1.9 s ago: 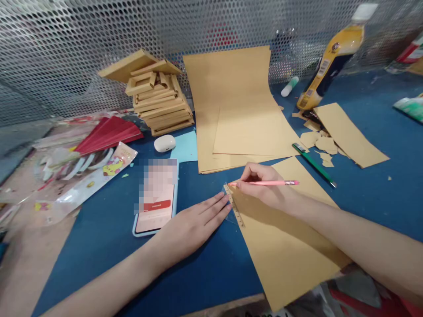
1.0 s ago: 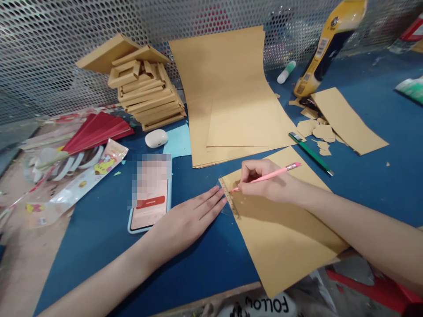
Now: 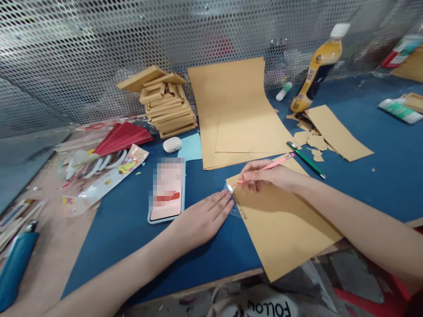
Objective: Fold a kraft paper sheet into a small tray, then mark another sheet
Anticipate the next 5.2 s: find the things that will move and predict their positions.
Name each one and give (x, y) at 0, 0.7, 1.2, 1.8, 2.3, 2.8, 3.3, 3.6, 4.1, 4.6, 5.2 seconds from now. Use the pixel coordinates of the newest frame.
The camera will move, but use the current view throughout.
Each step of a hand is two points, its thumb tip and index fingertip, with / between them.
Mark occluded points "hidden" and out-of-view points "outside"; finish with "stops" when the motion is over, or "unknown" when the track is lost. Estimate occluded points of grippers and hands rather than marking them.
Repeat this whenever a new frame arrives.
pink pencil: (266, 168) (267, 180) (267, 180) (267, 181) (267, 180) (265, 181) (262, 185) (260, 190) (265, 181) (259, 177) (255, 165)
clear triangle ruler: (233, 203) (240, 217) (241, 218) (242, 219) (242, 219) (241, 220) (241, 220) (242, 220) (243, 228) (245, 252) (243, 249)
kraft paper sheet: (283, 212) (283, 212) (283, 212) (283, 212) (283, 212) (283, 212) (283, 212) (283, 212) (283, 212) (281, 205) (275, 190)
left hand: (220, 214)/(233, 203) (228, 230)/(240, 218) (228, 233)/(241, 220) (228, 233)/(241, 220) (229, 234)/(241, 220) (229, 234)/(241, 220) (229, 234)/(242, 220) (228, 234)/(241, 220) (230, 246)/(243, 231) (239, 273)/(241, 257) (235, 267)/(239, 254)
right hand: (243, 177)/(244, 181) (241, 192)/(255, 193) (242, 193)/(255, 192) (241, 192)/(255, 193) (242, 193)/(255, 192) (243, 200)/(256, 197) (245, 210)/(256, 206) (248, 217)/(257, 211) (240, 204)/(250, 203) (247, 168)/(249, 167) (251, 154)/(250, 158)

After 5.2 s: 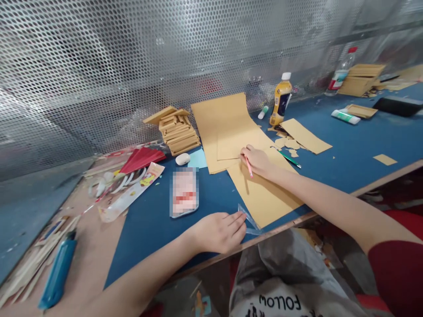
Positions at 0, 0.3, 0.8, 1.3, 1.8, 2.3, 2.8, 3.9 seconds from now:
pink pencil: (248, 165) (246, 161) (265, 172) (262, 176) stops
clear triangle ruler: (247, 222) (246, 223) (247, 209) (246, 211) (243, 207) stops
left hand: (243, 235)/(245, 226) (245, 235)/(244, 226) (234, 221)/(244, 212) (236, 219)/(243, 214) (237, 218)/(243, 212) (237, 219)/(246, 212) stops
right hand: (244, 157)/(244, 160) (237, 153)/(240, 156) (243, 180)/(246, 177) (244, 186)/(253, 184) stops

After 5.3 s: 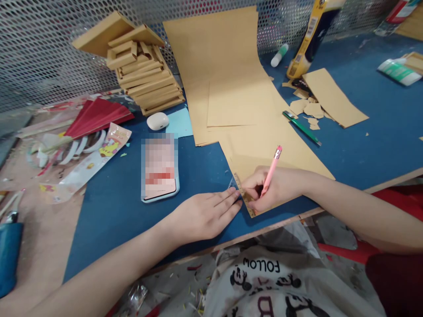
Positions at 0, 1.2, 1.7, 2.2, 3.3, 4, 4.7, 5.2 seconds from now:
pink pencil: (270, 174) hidden hidden (361, 248) (247, 141) (253, 136) (251, 140) (250, 140)
clear triangle ruler: (240, 196) (235, 186) (232, 184) (220, 170) (223, 170) stops
kraft paper sheet: (274, 162) (274, 162) (274, 162) (274, 162) (270, 175) stops
left hand: (229, 213)/(240, 204) (225, 203)/(238, 192) (224, 199)/(236, 189) (211, 189)/(226, 173) (207, 181)/(222, 171) (213, 178)/(223, 169) stops

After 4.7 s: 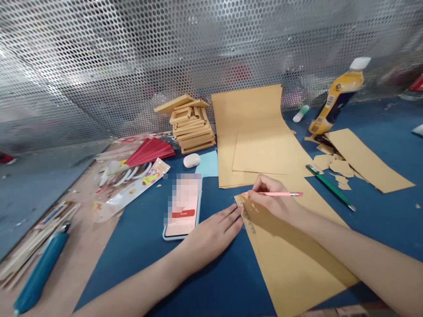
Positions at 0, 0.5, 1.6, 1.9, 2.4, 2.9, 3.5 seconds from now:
pink pencil: (274, 194) (273, 194) (274, 195) (274, 196) (273, 196) (277, 194) (281, 201)
right hand: (248, 192)/(256, 195) (249, 192)/(257, 195) (248, 192)/(258, 197) (248, 192)/(257, 196) (248, 193)/(256, 195) (250, 198)/(261, 198) (259, 219)/(268, 214)

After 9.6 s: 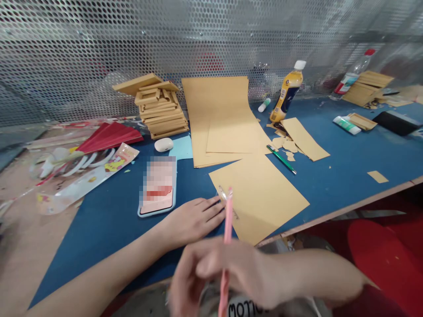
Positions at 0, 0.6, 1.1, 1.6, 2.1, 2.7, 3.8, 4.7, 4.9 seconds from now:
pink pencil: (227, 251) (253, 173) (252, 177) (252, 177) (251, 178) (251, 178) (252, 183) stops
clear triangle ruler: (224, 202) (222, 203) (225, 206) (225, 207) (226, 206) (227, 207) (228, 206) (234, 224) (236, 225)
left hand: (214, 218)/(227, 212) (214, 216)/(223, 210) (213, 216)/(227, 210) (214, 216)/(227, 210) (215, 215)/(228, 210) (216, 215)/(228, 210) (216, 216)/(228, 211) (221, 238)/(233, 228) (224, 241)/(235, 232)
right hand: (201, 242)/(198, 279) (227, 181)/(235, 180) (228, 181)/(238, 185) (227, 183)/(238, 185) (226, 182)/(237, 185) (227, 183)/(239, 184) (235, 205)/(246, 197) (232, 199)/(244, 193) (233, 199)/(245, 193)

